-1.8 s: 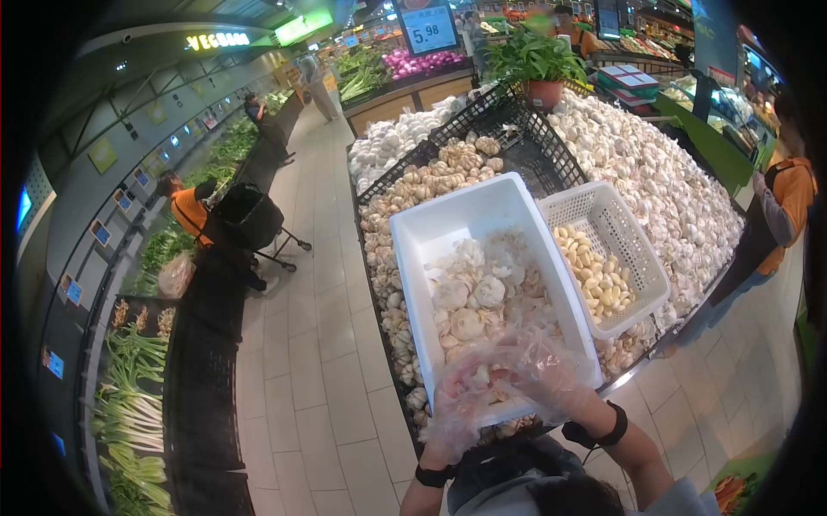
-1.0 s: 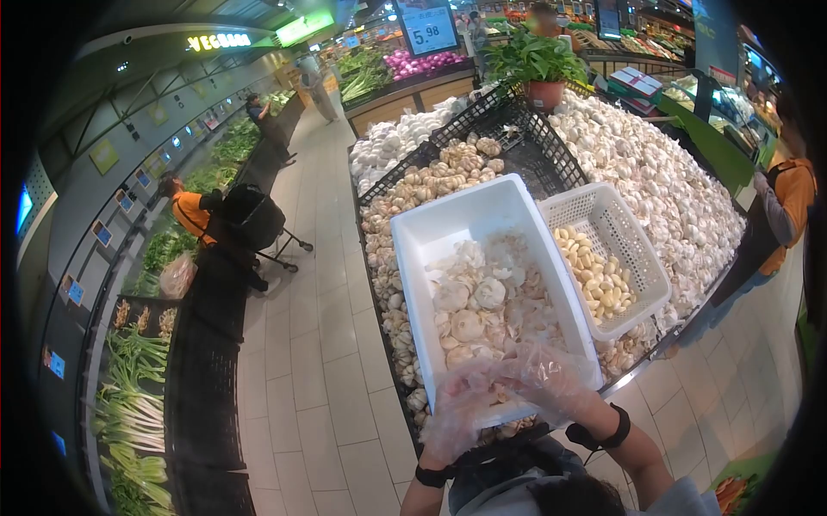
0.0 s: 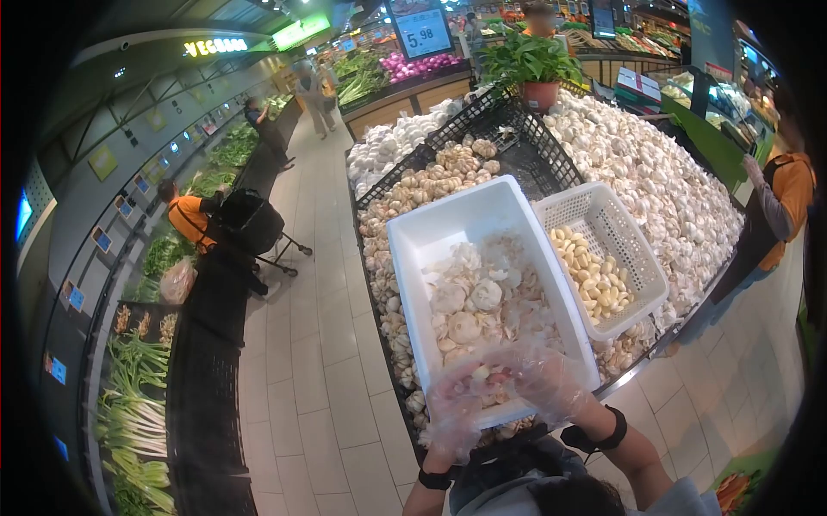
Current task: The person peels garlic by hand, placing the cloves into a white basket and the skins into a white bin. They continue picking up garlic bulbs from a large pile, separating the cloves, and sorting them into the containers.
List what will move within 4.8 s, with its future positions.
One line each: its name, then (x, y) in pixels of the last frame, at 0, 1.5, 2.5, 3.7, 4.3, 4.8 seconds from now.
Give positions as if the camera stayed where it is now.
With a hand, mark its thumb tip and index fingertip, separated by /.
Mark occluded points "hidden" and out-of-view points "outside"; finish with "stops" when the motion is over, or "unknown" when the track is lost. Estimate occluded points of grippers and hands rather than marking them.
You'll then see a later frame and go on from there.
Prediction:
small garlic clove: (481, 374) (613, 272) hidden hidden hidden hidden
whole white garlic bulb: (486, 295) (486, 295) hidden (510, 362) (509, 364) hidden
left hand: (479, 386)/(475, 362) (464, 373)/(464, 371) (439, 389)/(432, 381) (458, 390)/(445, 377) (457, 386)/(446, 374) (493, 414)/(485, 382)
right hand: (501, 374)/(489, 360) (620, 285)/(617, 263) (497, 341)/(485, 337) (549, 357)/(544, 351) (542, 368)/(537, 362) (497, 387)/(497, 377)

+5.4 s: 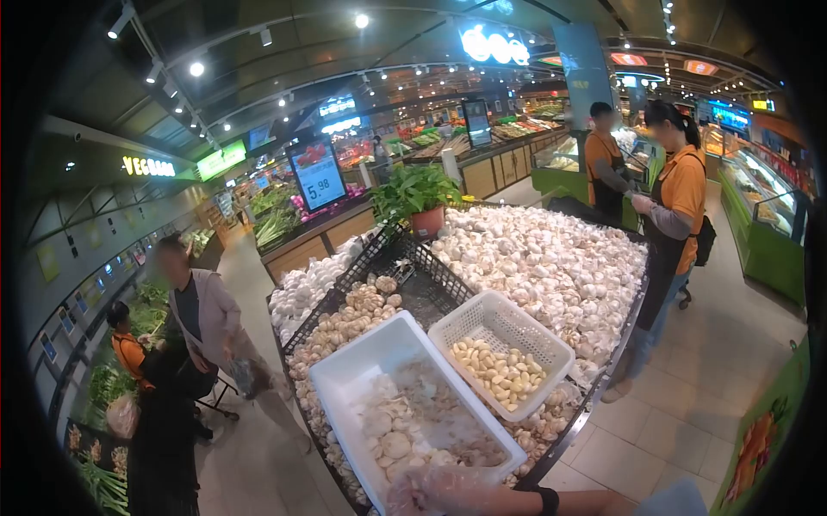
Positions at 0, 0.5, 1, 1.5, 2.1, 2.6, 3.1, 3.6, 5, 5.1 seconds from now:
pale garlic clove: hidden hidden (406, 480) (423, 477) (409, 477) (412, 476) (413, 481) (414, 481) stops
left hand: (458, 503)/(424, 474) (443, 497)/(418, 477) (412, 482)/(416, 479) (427, 489)/(422, 479) (412, 482)/(407, 471) (409, 480)/(405, 477) (416, 481)/(413, 478) (417, 487)/(416, 478) (405, 482)/(412, 475) (406, 483)/(411, 476)
right hand: (418, 500)/(424, 482) (415, 494)/(415, 484) (425, 494)/(420, 486) (431, 460)/(427, 455) (422, 472)/(420, 468) (423, 479)/(417, 475) (425, 484)/(428, 484) (425, 483)/(428, 478) (432, 473)/(426, 466) (431, 476)/(422, 471)

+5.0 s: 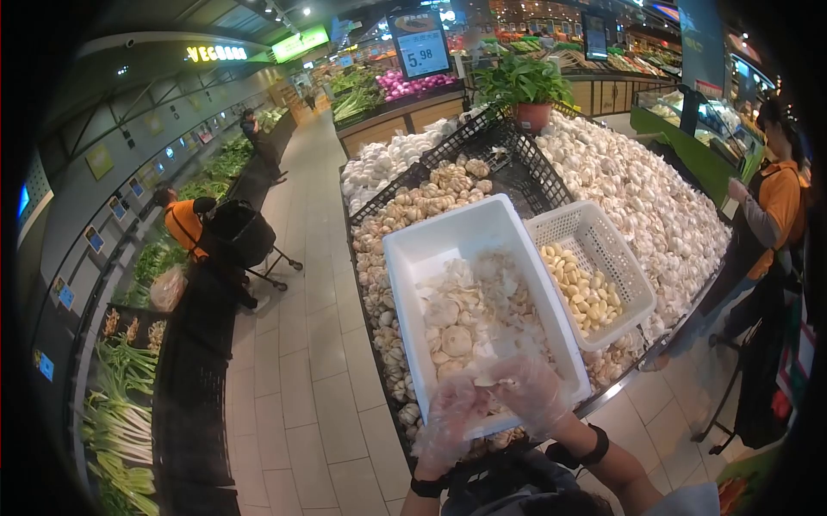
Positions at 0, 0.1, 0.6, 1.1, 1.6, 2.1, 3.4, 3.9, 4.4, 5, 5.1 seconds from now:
pale garlic clove: (482, 382) (478, 385) (491, 385) (487, 392) (501, 391) (616, 311) hidden hidden hidden hidden hidden
left hand: (466, 390)/(475, 383) (466, 392)/(472, 384) (479, 396)/(477, 389) (486, 404)/(477, 390) (483, 401)/(482, 393) (462, 386)/(468, 389) (447, 389)/(451, 387) (458, 381)/(465, 378) (479, 388)/(484, 376) (491, 387)/(491, 377) (489, 391)/(489, 382)
right hand: (495, 386)/(492, 376) (492, 388)/(485, 380) (495, 393)/(492, 377) (504, 388)/(497, 382) (524, 386)/(515, 376) (623, 309)/(617, 295) (511, 388)/(511, 381) (518, 378)/(524, 378) (506, 409)/(498, 402) (508, 390)/(498, 380) (508, 392)/(497, 382)

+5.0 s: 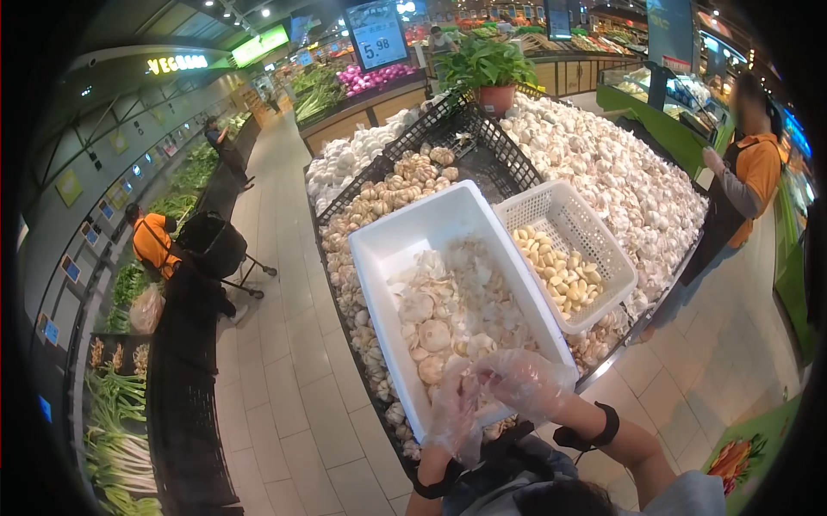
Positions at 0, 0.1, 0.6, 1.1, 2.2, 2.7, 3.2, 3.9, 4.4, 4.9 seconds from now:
large white garlic clove: (474, 374) (477, 376) (480, 388) (453, 386) (479, 386) (475, 386) (471, 385) (475, 393) (464, 398) (459, 390)
left hand: (474, 381)/(473, 370) (472, 386)/(472, 375) (469, 392)/(468, 385) (450, 385)/(449, 374) (473, 390)/(470, 374) (467, 393)/(465, 380) (465, 391)/(461, 377) (471, 394)/(463, 383) (467, 401)/(460, 388) (454, 388)/(449, 369)
right hand: (492, 383)/(481, 374) (493, 386)/(479, 376) (487, 393)/(472, 384) (485, 373)/(475, 362) (486, 390)/(489, 385) (476, 393)/(479, 390) (482, 388)/(478, 381) (481, 407)/(481, 401) (470, 405)/(468, 408) (469, 387)/(462, 378)

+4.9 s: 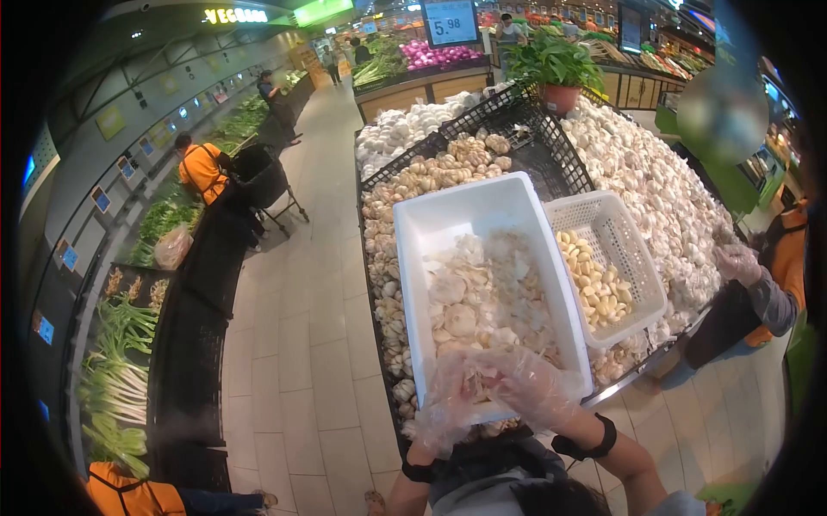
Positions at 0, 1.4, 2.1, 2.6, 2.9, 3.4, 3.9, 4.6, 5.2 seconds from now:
large white garlic clove: (476, 379) (489, 371) (483, 375) (482, 388) (473, 381) (448, 375) (462, 373) (476, 376) (473, 370)
left hand: (471, 377)/(470, 357) (482, 387)/(482, 387) (477, 372)/(478, 366) (477, 384)/(480, 369) (461, 379)/(468, 372) (440, 365)/(452, 368) (462, 372)/(470, 365) (475, 378)/(477, 362) (468, 369)/(474, 356)
right hand: (487, 379)/(482, 368) (503, 373)/(493, 364) (494, 386)/(501, 381) (495, 395)/(490, 381) (489, 385)/(485, 376) (498, 364)/(501, 353) (487, 380)/(485, 363) (495, 366)/(495, 355) (495, 377)/(488, 366)

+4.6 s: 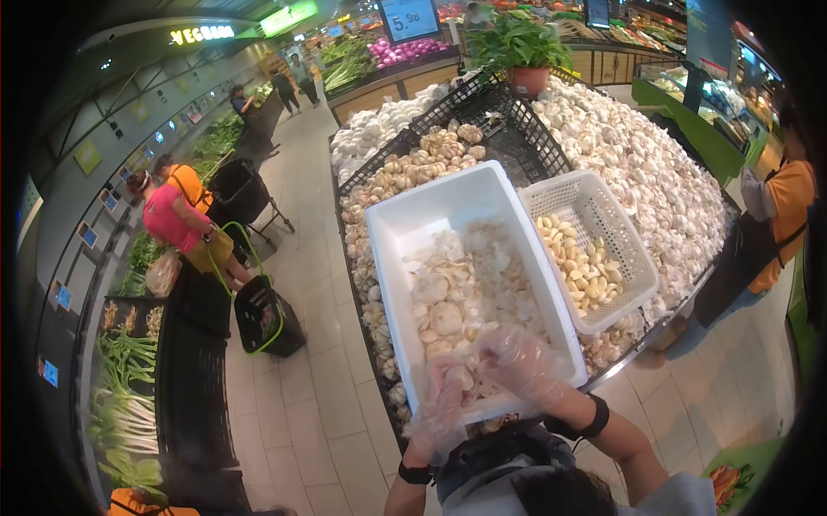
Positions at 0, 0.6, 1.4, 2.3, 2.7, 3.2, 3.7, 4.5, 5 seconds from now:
large white garlic clove: (464, 377) (459, 371) (484, 369) (490, 367) (483, 369) (453, 365) (475, 374) (468, 375) (466, 373)
left hand: (462, 378)/(463, 362) (452, 372)/(459, 357) (478, 377)/(478, 364) (486, 382)/(488, 366) (476, 384)/(477, 367) (449, 367)/(454, 364) (472, 375)/(469, 365) (471, 390)/(469, 377) (471, 377)/(464, 350)
right hand: (483, 364)/(481, 352) (482, 376)/(474, 365) (489, 379)/(489, 366) (493, 372)/(489, 364) (480, 376)/(480, 367) (472, 373)/(471, 367) (483, 381)/(481, 374) (482, 377)/(482, 372) (476, 383)/(483, 374)

